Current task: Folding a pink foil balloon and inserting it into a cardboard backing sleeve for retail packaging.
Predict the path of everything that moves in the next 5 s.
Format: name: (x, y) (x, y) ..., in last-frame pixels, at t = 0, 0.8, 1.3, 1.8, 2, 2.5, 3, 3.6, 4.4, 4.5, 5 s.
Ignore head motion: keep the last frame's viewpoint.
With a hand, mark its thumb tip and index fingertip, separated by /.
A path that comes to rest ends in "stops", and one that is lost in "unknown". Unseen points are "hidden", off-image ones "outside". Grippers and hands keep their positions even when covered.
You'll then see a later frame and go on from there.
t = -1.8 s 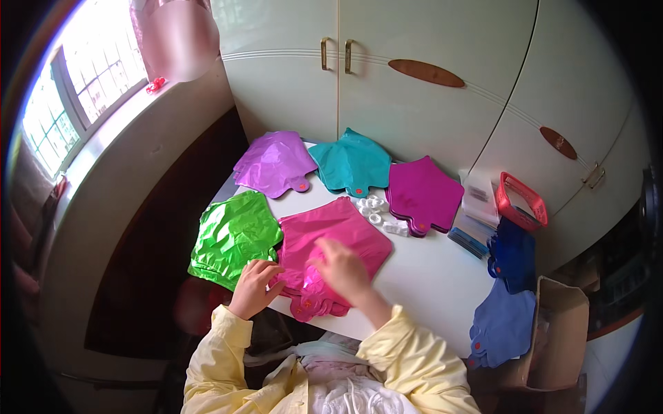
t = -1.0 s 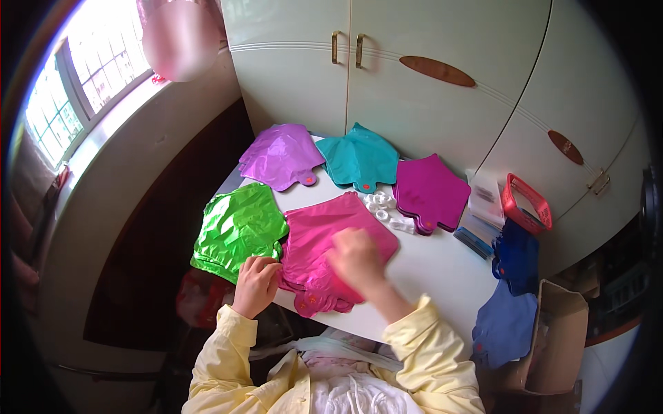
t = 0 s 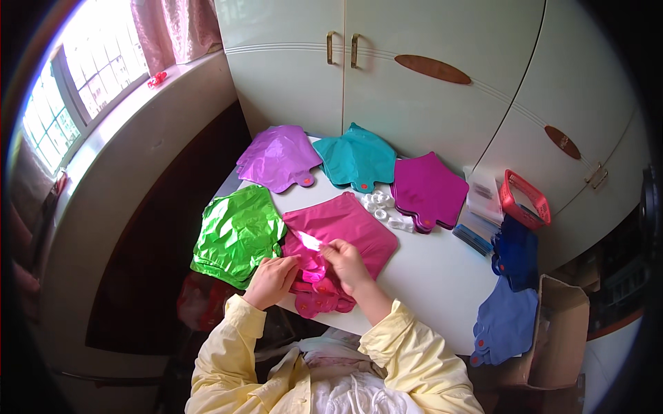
pink star foil balloon: (340, 236) (458, 220) (431, 279) stops
bunch of star foil balloons with light blue top: (507, 321) (507, 321) (507, 321) (512, 320) (514, 319) (518, 321) (545, 326) (550, 257) (528, 252) stops
left hand: (297, 271)/(298, 266) (310, 287)/(308, 266) (393, 316)/(410, 297) (404, 323)/(419, 301) (447, 329)/(464, 310) (468, 330)/(483, 326) (472, 330)/(483, 329) (464, 338)/(484, 332) (464, 341)/(482, 331) (465, 338)/(484, 326) (491, 268)/(505, 250)
right hand: (321, 243)/(320, 246) (440, 279)/(449, 272) (428, 319)/(444, 301) (478, 316)/(481, 317) (484, 315)/(488, 316) (499, 325)/(501, 326) (557, 336)/(559, 335) (521, 254)/(522, 256) (494, 245)/(498, 246) (496, 245)/(500, 249) (509, 246)/(511, 250)

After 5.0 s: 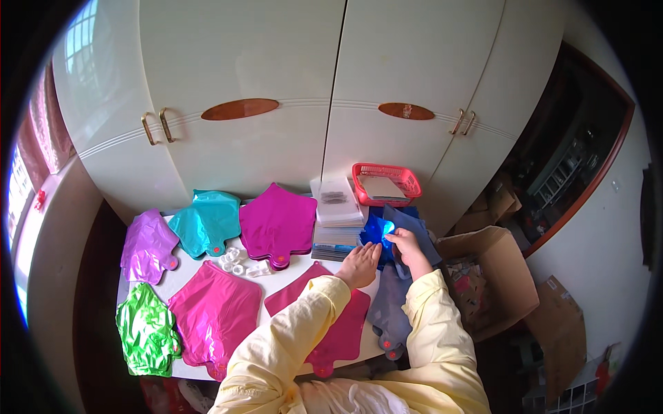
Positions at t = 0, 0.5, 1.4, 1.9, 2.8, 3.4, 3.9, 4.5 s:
bunch of star foil balloons with light blue top: (414, 232) (421, 235) (292, 210) (286, 221) (290, 209) (295, 133) (213, 216) (213, 222)
left hand: (373, 266)/(379, 243) (374, 268)/(377, 259) (248, 256)/(241, 248) (248, 262)/(245, 251) (276, 259)/(279, 248) (272, 259)/(272, 249) (203, 271)/(200, 259) (197, 264)/(194, 254)
right hand: (386, 234)/(389, 237) (437, 228)/(439, 224) (275, 240)/(279, 242) (267, 247)/(270, 247) (294, 207)/(297, 210) (301, 136)/(306, 132) (212, 241)/(212, 241) (205, 243)/(207, 245)

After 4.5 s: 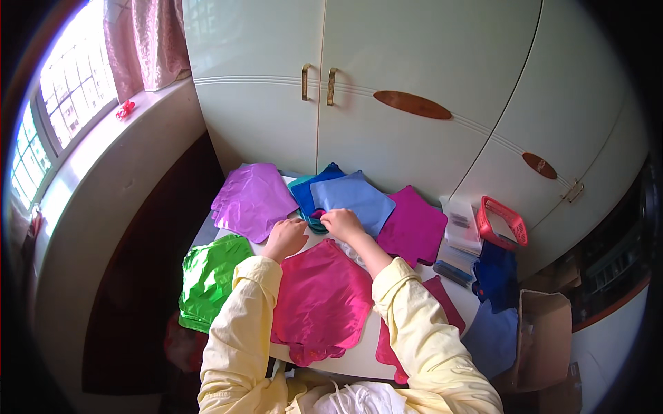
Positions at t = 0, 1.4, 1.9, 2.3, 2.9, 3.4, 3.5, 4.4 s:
bunch of star foil balloons with light blue top: (350, 203) (363, 135) (274, 202) (278, 202) (283, 198) (273, 166) (291, 155) (243, 206)
left hand: (307, 238)/(306, 226) (274, 221)/(275, 214) (241, 240)/(245, 237) (241, 234)/(241, 228) (262, 247)/(268, 233) (264, 252)/(267, 233) (265, 252)/(268, 233) (215, 259)/(211, 240)
right hand: (323, 220)/(323, 221) (368, 150)/(368, 143) (268, 241)/(269, 239) (263, 231)/(263, 229) (271, 210)/(274, 212) (298, 158)/(301, 163) (319, 145)/(322, 150) (243, 259)/(241, 257)

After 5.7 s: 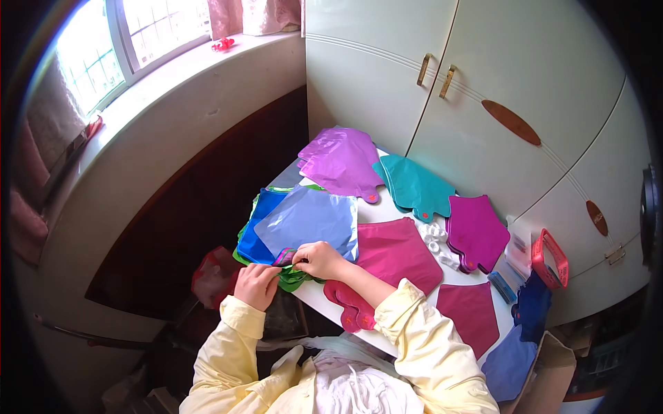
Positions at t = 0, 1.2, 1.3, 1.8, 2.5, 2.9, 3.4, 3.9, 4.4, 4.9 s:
bunch of star foil balloons with light blue top: (305, 225) (307, 217) (306, 214) (438, 164) (398, 325) (395, 325) (384, 326) (383, 325) (463, 321) (455, 321)
left hand: (277, 278)/(279, 270) (292, 274)/(273, 242) (294, 275)/(277, 239) (291, 272)/(272, 238) (356, 348)/(362, 341) (349, 348)/(355, 340) (347, 343)/(353, 337) (353, 343)/(358, 332) (440, 317)/(443, 309) (444, 317)/(445, 308)
right hand: (297, 266)/(295, 263) (297, 246)/(299, 244) (310, 225)/(309, 224) (463, 163)/(463, 163) (371, 383)/(372, 377) (385, 381)/(391, 360) (408, 346)/(432, 321) (421, 344)/(448, 320) (505, 354)/(525, 342) (482, 314)/(495, 308)

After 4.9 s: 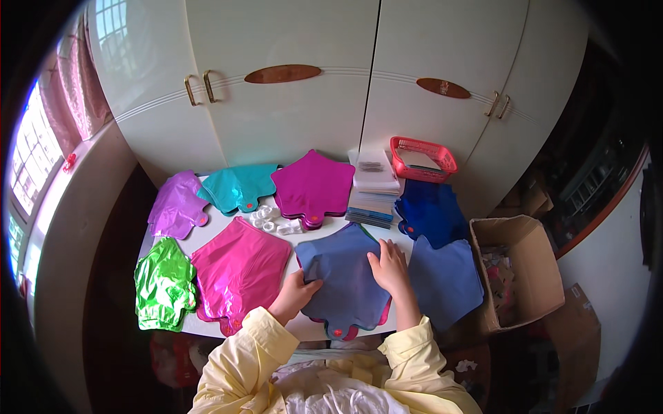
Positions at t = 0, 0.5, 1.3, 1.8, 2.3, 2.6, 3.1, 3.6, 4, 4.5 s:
bunch of star foil balloons with light blue top: (342, 277) (334, 288) (336, 299) (338, 311) (338, 315) (343, 318) (341, 320) (340, 316) (338, 318) (341, 322)
left hand: (321, 281)/(321, 272) (311, 356)/(315, 358) (345, 342)/(356, 350) (345, 352)/(356, 359) (342, 353)/(344, 361) (333, 356)/(334, 348) (338, 364)/(350, 370) stops
right hand: (369, 254)/(382, 239) (359, 265)/(367, 248) (358, 274)/(360, 257) (360, 294)/(358, 271) (332, 264)/(329, 254) (320, 275)/(325, 276) (336, 259)/(349, 254) (346, 284)/(348, 265) (349, 281)/(343, 261) (347, 287)/(335, 274)

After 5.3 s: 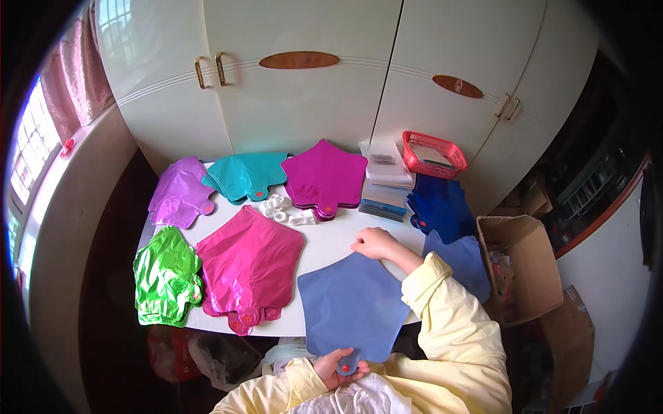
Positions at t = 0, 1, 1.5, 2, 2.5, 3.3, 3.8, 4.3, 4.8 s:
pink star foil balloon: hidden hidden hidden hidden hidden (334, 275) (341, 276) (343, 287) (343, 296)
bunch of star foil balloons with light blue top: (352, 306) (348, 295) (350, 290) (352, 290) (357, 290) (362, 290) stops
left hand: (349, 347)/(363, 357) (353, 335)/(358, 341) (352, 336)/(359, 343) (323, 329)/(332, 325) (320, 294)/(307, 294) (331, 302)/(327, 300) (343, 307)/(340, 304) (347, 308)/(346, 300) (335, 291)/(344, 273)
right hand: (352, 247)/(359, 249) (345, 261)/(348, 245) (343, 293)/(345, 267) (341, 295)/(343, 267) (341, 294)/(342, 269) (340, 286)/(339, 260) (346, 280)/(346, 265) (354, 272)/(359, 270) (359, 275)/(362, 273)

